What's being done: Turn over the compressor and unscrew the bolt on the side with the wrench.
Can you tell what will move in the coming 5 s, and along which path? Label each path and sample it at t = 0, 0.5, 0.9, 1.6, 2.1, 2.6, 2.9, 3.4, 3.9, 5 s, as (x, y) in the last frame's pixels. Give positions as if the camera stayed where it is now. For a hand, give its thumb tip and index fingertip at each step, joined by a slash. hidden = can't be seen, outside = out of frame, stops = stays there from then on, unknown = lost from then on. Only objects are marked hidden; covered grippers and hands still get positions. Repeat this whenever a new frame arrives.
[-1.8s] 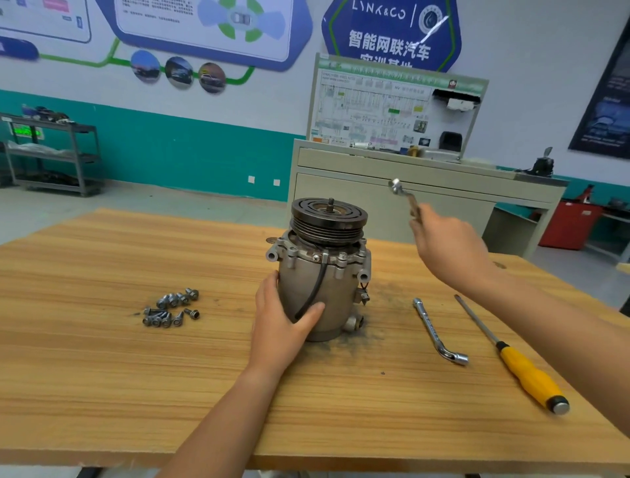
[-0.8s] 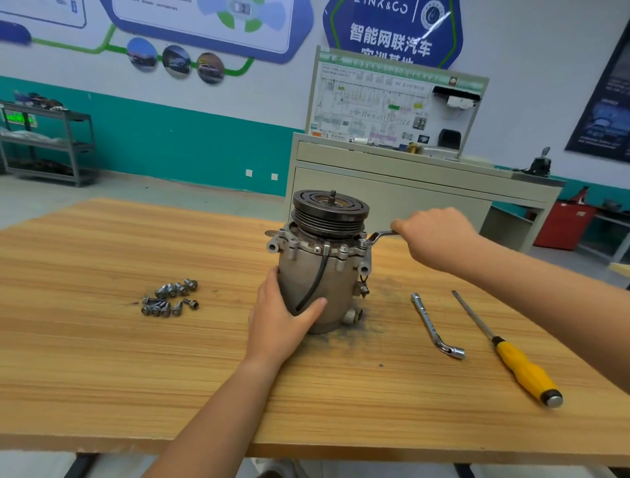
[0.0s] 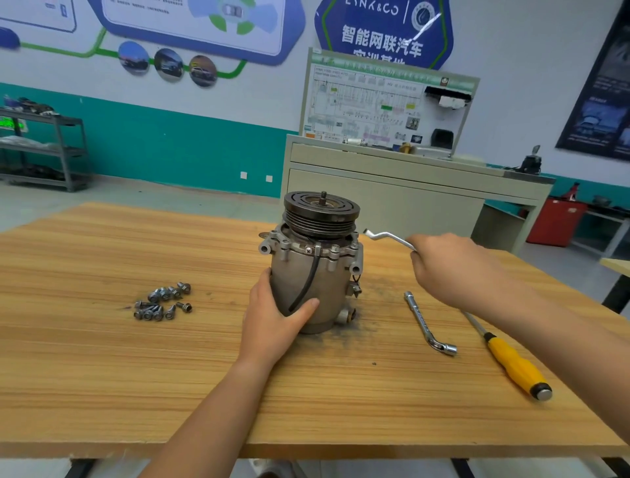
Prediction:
silver offset ring wrench: (407, 244) (383, 241) (367, 230) (364, 248) (364, 243) (380, 195) (371, 247) (353, 252) (355, 254) (360, 244)
left hand: (315, 299)/(272, 263) (314, 299)/(271, 262) (315, 299)/(272, 263) (315, 299)/(272, 263) (315, 298)/(272, 262) (314, 298)/(270, 262) (314, 299)/(269, 263) (271, 234)/(274, 217) (283, 238)/(283, 227) (290, 249)/(280, 233)
right hand: (414, 249)/(410, 253) (390, 248)/(403, 252) (385, 225)/(375, 222) (392, 258)/(380, 261) (389, 240)/(385, 246) (385, 212)/(380, 199) (387, 250)/(376, 246) (386, 265)/(367, 239) (385, 269)/(369, 230) (367, 249)/(374, 259)

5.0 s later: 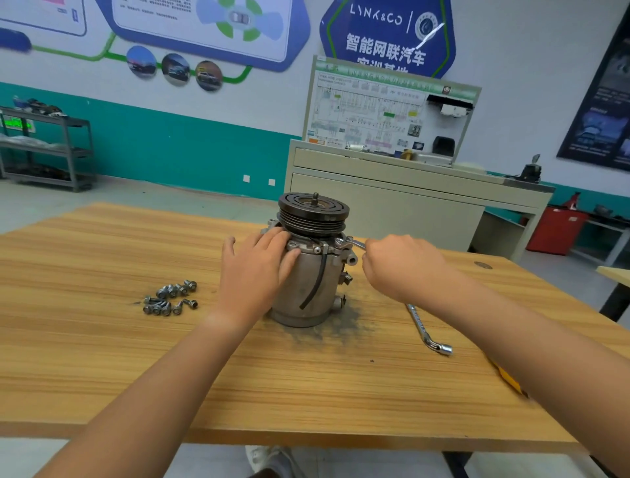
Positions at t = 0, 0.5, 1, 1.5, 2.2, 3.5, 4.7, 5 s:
silver offset ring wrench: (360, 245) (365, 235) (402, 205) (355, 241) (357, 221) (355, 243) (357, 231) (396, 198)
left hand: (293, 249)/(285, 234) (267, 274)/(248, 243) (273, 274)/(263, 254) (271, 282)/(262, 264) (277, 288)/(268, 273) (275, 286)/(268, 274) (272, 282)/(265, 272) (272, 282)/(266, 272)
right hand: (367, 251)/(373, 261) (381, 224)/(360, 212) (388, 210)/(379, 207) (381, 248)/(369, 251) (374, 218)/(362, 201) (384, 251)/(370, 249) (375, 227)/(362, 223) (388, 208)/(387, 198)

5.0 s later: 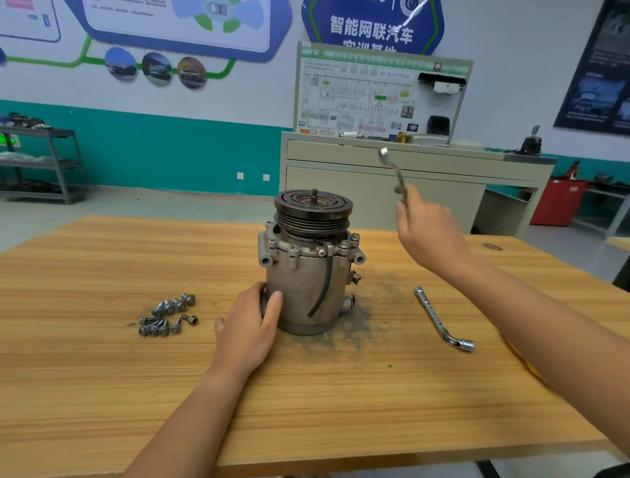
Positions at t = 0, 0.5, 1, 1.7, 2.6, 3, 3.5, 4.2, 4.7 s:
silver offset ring wrench: (403, 187) (388, 238) (386, 227) (409, 220) (376, 230) (383, 227) (387, 230) (397, 196) (380, 233)
right hand: (395, 200)/(393, 188) (410, 248)/(392, 240) (404, 226)/(404, 230) (413, 224)/(411, 233) (407, 233)/(397, 238) (405, 226)/(403, 233) (399, 230)/(401, 226) (396, 208)/(401, 216) (408, 238)/(402, 245)

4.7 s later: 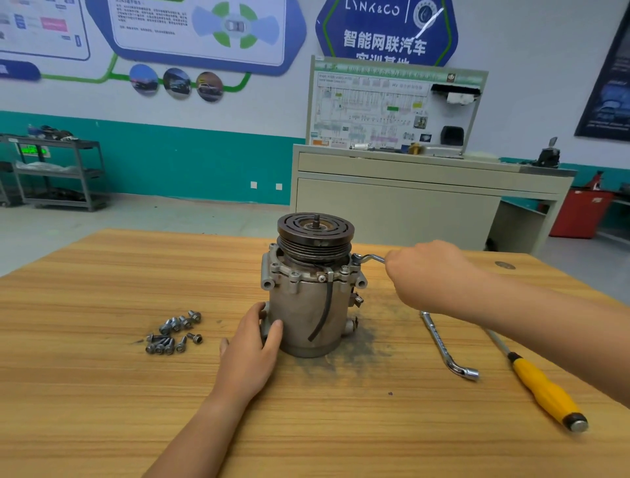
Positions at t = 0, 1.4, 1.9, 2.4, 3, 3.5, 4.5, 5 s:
silver offset ring wrench: (380, 259) (393, 263) (389, 259) (383, 260) (375, 235) (386, 263) (384, 254) (378, 215)
right hand: (408, 265)/(402, 273) (399, 266)/(400, 270) (405, 262)/(402, 265) (400, 265)/(394, 255) (387, 228)/(379, 226) (412, 271)/(398, 273) (410, 251)/(410, 258) (373, 217)/(369, 217)

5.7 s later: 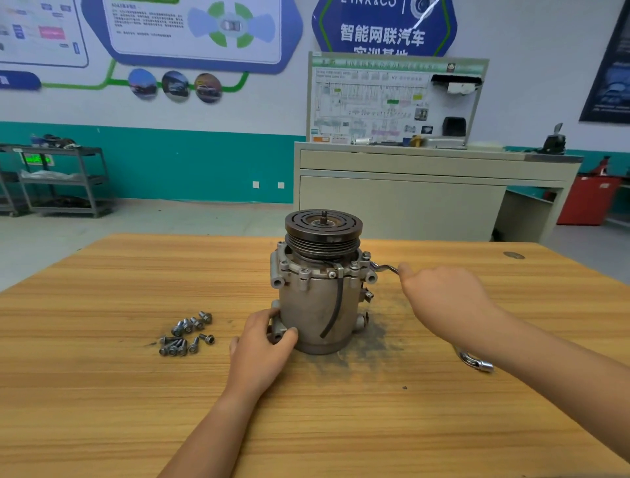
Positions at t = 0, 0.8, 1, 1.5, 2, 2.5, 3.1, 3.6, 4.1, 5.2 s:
silver offset ring wrench: (393, 269) (387, 252) (398, 250) (376, 230) (397, 258) (389, 251) (371, 235) (397, 257) (390, 251) (387, 254)
left hand: (296, 327)/(285, 307) (294, 326)/(280, 307) (293, 326)/(281, 306) (285, 328)/(282, 307) (283, 326)/(281, 307) (284, 328)/(283, 310) (283, 322)/(283, 311) stops
right hand: (425, 280)/(399, 259) (407, 261)/(397, 245) (411, 249)/(414, 248) (380, 218)/(378, 218) (420, 267)/(407, 267) (410, 256)/(409, 260) (383, 225)/(371, 225) (418, 262)/(404, 265) (414, 249)/(410, 255) (415, 261)/(397, 259)

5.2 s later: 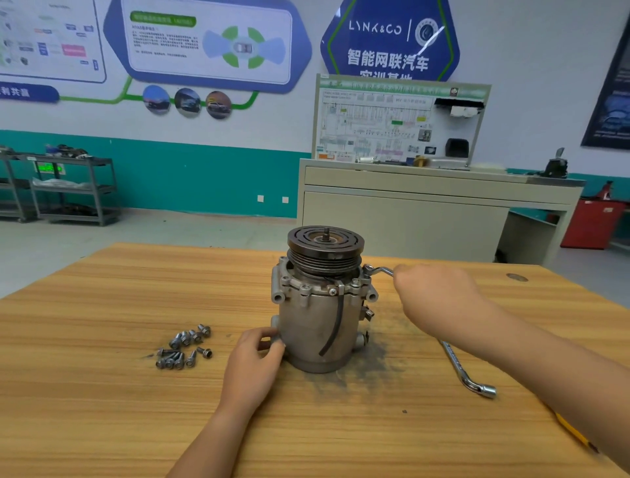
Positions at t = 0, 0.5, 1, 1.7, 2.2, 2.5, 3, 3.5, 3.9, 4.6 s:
silver offset ring wrench: (388, 272) (392, 264) (409, 216) (382, 268) (375, 256) (411, 211) (392, 272) (389, 268) (373, 251) (397, 268)
right hand: (416, 280)/(398, 278) (417, 260)/(410, 265) (406, 231)/(406, 234) (407, 278)/(412, 288) (390, 248)/(381, 249) (411, 225)/(414, 224) (414, 278)/(404, 278) (416, 267)/(407, 264) (384, 244)/(375, 238) (413, 268)/(405, 268)

